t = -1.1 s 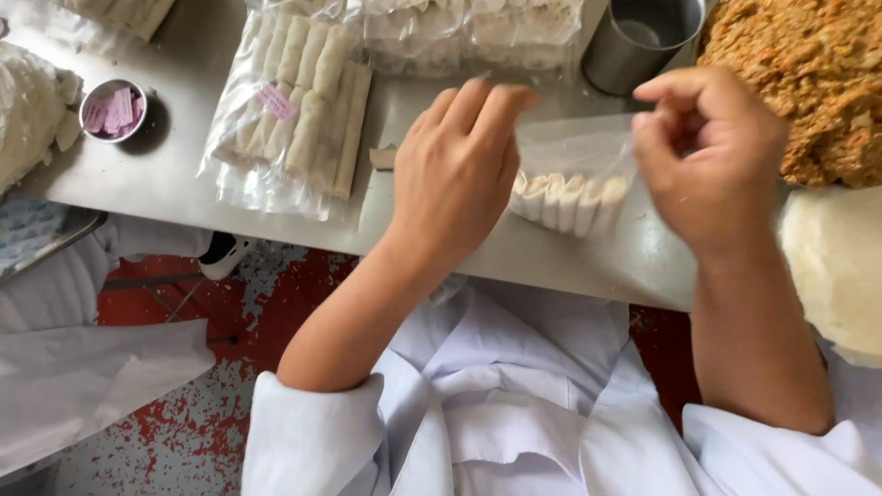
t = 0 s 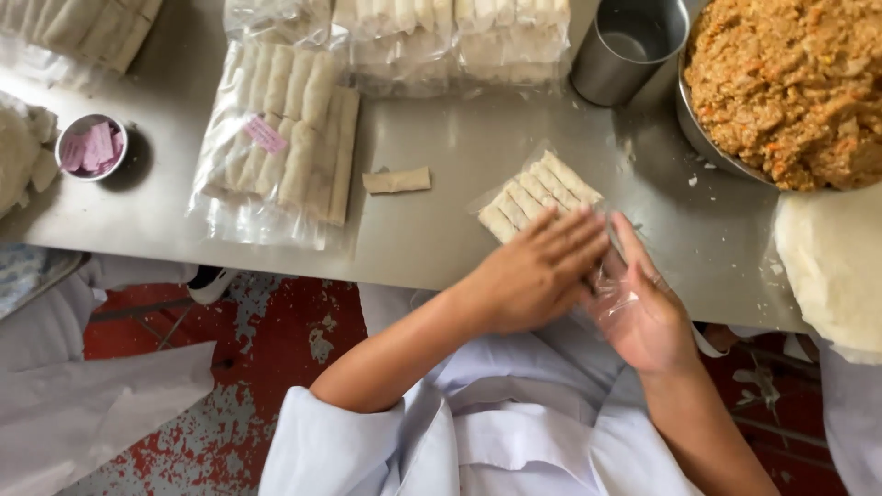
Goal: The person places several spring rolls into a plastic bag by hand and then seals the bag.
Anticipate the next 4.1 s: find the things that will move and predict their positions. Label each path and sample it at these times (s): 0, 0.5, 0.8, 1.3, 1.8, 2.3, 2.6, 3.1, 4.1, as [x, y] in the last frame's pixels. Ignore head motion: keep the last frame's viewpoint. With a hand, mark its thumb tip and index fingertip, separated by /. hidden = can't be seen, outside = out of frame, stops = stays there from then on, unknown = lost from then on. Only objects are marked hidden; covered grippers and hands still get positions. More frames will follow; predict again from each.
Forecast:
clear plastic bag of short spring rolls: [551, 218] [516, 201] [430, 146] [269, 42] [279, 53] stops
thin round spring roll wrapper: [838, 269] [838, 269] [838, 269] [838, 269] outside [608, 316] [582, 231] [578, 257] [597, 246]
left hand: [583, 288]/[606, 233] [412, 165]/[470, 144] [132, 12]/[160, 64] [431, 142]/[359, 32] [573, 266]/[599, 197] [597, 271]/[568, 279] [508, 247]/[524, 220] [648, 109]/[639, 105] [579, 250]/[568, 188]
right hand: [635, 264]/[612, 213] [737, 348]/[716, 289] [732, 377]/[707, 320] outside outside [671, 332]/[666, 307] [680, 214]/[668, 191] [646, 246]/[628, 247] unknown

